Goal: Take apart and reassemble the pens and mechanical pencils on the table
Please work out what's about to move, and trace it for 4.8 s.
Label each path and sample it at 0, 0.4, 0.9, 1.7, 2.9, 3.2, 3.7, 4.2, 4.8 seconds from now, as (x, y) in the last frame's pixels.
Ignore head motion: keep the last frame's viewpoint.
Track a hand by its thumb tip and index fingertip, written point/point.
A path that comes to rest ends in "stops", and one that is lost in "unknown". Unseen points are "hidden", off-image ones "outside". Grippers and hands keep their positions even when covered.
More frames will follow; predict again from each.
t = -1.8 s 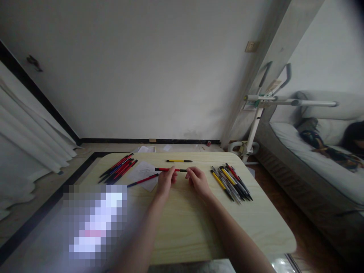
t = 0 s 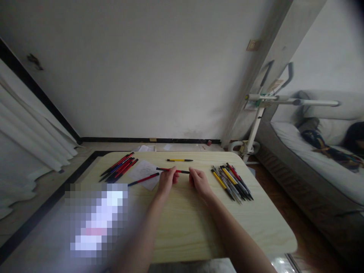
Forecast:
left hand: (175, 168)/(178, 176) (173, 167)/(176, 176) (173, 167)/(177, 175) (171, 167)/(177, 174) (174, 167)/(179, 175) (175, 168)/(180, 175) (180, 170)/(182, 177) (182, 171)/(181, 175) (185, 172)/(185, 174)
right hand: (191, 167)/(190, 181) (188, 171)/(187, 169) (187, 173)/(187, 175) (187, 171)/(185, 172) (188, 171)/(186, 178) (189, 171)/(190, 180) (190, 169)/(191, 182) (185, 175)/(185, 176) (183, 178)/(183, 172)

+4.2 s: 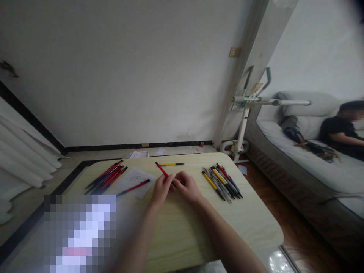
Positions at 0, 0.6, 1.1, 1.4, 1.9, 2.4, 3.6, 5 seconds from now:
red pen with black grip: (166, 175) (169, 176) (169, 173) (170, 175) (171, 176) (174, 180) hidden hidden
left hand: (172, 176)/(172, 180) (175, 177)/(176, 179) (167, 173)/(168, 175) (164, 172)/(164, 177) (167, 175)/(166, 180) (170, 178)/(169, 182) (170, 178)/(172, 182) (172, 180)/(173, 184)
right hand: (175, 180)/(176, 181) (174, 183)/(174, 176) (177, 179)/(175, 176) (177, 178)/(175, 178) (176, 179)/(174, 182) (179, 184)/(180, 187) (215, 181)/(224, 169) (213, 180)/(212, 171)

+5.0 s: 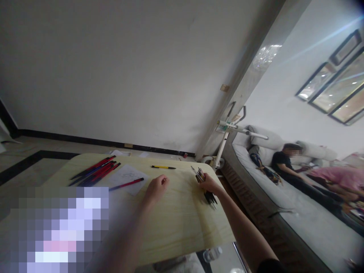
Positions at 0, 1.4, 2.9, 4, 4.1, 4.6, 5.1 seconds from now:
bunch of assorted pens and pencils: (205, 187) (171, 172) (184, 174) (180, 176) stops
left hand: (169, 180)/(168, 184) (176, 178)/(171, 168) (171, 174)/(174, 175) (174, 176)/(177, 177) (173, 177)/(177, 178) (170, 178)/(174, 176) (168, 177)/(170, 176)
right hand: (201, 185)/(201, 178) (161, 184)/(171, 165) (180, 169)/(180, 169) (173, 173)/(179, 168) (175, 171)/(180, 168) stops

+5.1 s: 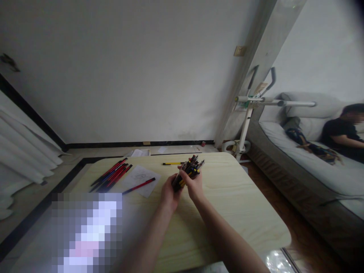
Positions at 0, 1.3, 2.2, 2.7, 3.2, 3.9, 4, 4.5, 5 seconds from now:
bunch of assorted pens and pencils: (187, 173) (188, 174) (194, 173) (213, 167) (231, 177) stops
left hand: (178, 176)/(180, 174) (179, 175)/(183, 173) (179, 173)/(186, 174) (179, 175)/(184, 178) (183, 178)/(186, 180) stops
right hand: (182, 172)/(190, 162) (181, 172)/(188, 164) (192, 165)/(194, 162) (206, 163)/(208, 160) (222, 173)/(227, 169) (217, 171)/(228, 166) (216, 171)/(227, 165) (217, 169)/(229, 164) (224, 169)/(231, 166)

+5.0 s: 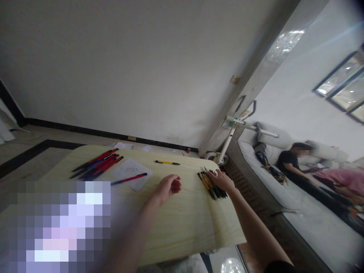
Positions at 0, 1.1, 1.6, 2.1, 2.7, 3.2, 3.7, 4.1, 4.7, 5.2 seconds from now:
right hand: (210, 175)/(216, 173) (211, 179)/(213, 171) (204, 181)/(212, 170) (207, 180)/(212, 170) (207, 179)/(210, 170) (206, 181)/(211, 169) (207, 182)/(211, 169) (207, 180)/(212, 168) (174, 171)/(171, 162) (128, 183)/(123, 179)

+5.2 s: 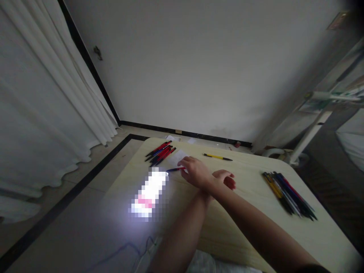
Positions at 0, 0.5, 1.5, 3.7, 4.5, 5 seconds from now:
red pen with blue grip: (179, 168) (179, 169) (229, 182) hidden (255, 216) (257, 213)
right hand: (183, 170)/(178, 166) (181, 169)/(180, 170) (229, 178)/(229, 176) unknown

